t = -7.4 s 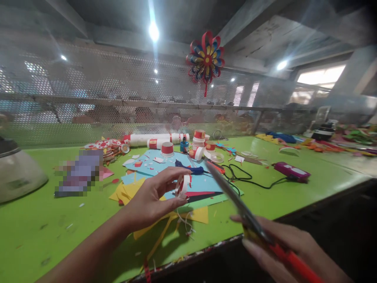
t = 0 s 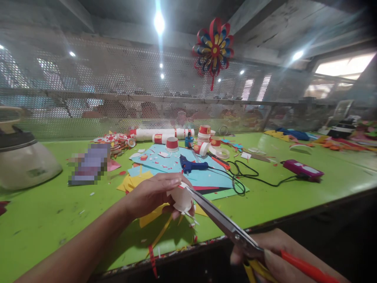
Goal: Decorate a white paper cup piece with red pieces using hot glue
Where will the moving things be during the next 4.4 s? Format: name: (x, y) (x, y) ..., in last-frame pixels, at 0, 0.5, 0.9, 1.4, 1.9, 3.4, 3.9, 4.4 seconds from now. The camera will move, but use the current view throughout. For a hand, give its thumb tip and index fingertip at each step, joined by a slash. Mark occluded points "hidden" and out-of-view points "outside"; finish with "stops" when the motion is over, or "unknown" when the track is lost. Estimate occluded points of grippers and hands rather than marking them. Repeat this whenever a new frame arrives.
white paper cup piece with red pattern: (181, 198) (182, 202) (183, 190) (188, 200) (185, 206) (182, 171) (182, 171) (183, 176)
left hand: (182, 181)/(190, 199) (184, 184)/(193, 200) (181, 182)/(196, 182) (194, 198)/(202, 197) (193, 202)/(198, 210) (190, 186)/(190, 161) (184, 184)/(187, 157) (182, 183)/(188, 160)

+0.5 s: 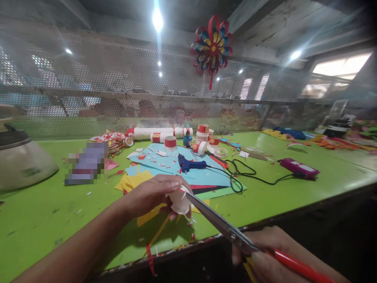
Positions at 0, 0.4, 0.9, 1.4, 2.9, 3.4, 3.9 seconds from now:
white paper cup piece with red pattern: (180, 200) (180, 189) (186, 199) (183, 205) (180, 170) (180, 170) (181, 175)
left hand: (182, 182)/(191, 199) (179, 181)/(194, 180) (192, 196)/(200, 195) (191, 201)/(196, 208) (187, 185)/(188, 160) (182, 182)/(185, 156) (180, 182)/(186, 158)

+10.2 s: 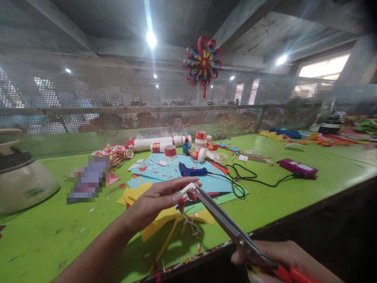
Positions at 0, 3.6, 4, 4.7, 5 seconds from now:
white paper cup piece with red pattern: (188, 191) (180, 185) (173, 177) (170, 175) (170, 177)
large scissors with red and yellow handles: hidden (249, 226) (226, 199) (220, 198) (216, 206)
left hand: (185, 195)/(199, 181) (173, 177)/(188, 175) (167, 166)/(182, 172) (164, 165)/(177, 166) (166, 168)/(177, 169)

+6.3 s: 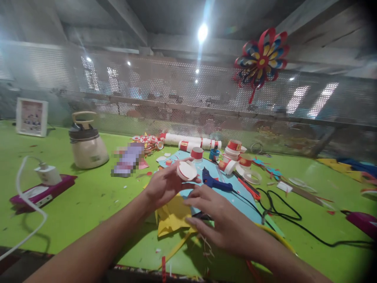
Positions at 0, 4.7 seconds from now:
white paper cup piece with red pattern: (187, 171) (203, 190)
right hand: (191, 218)/(183, 207) (197, 195)/(201, 173)

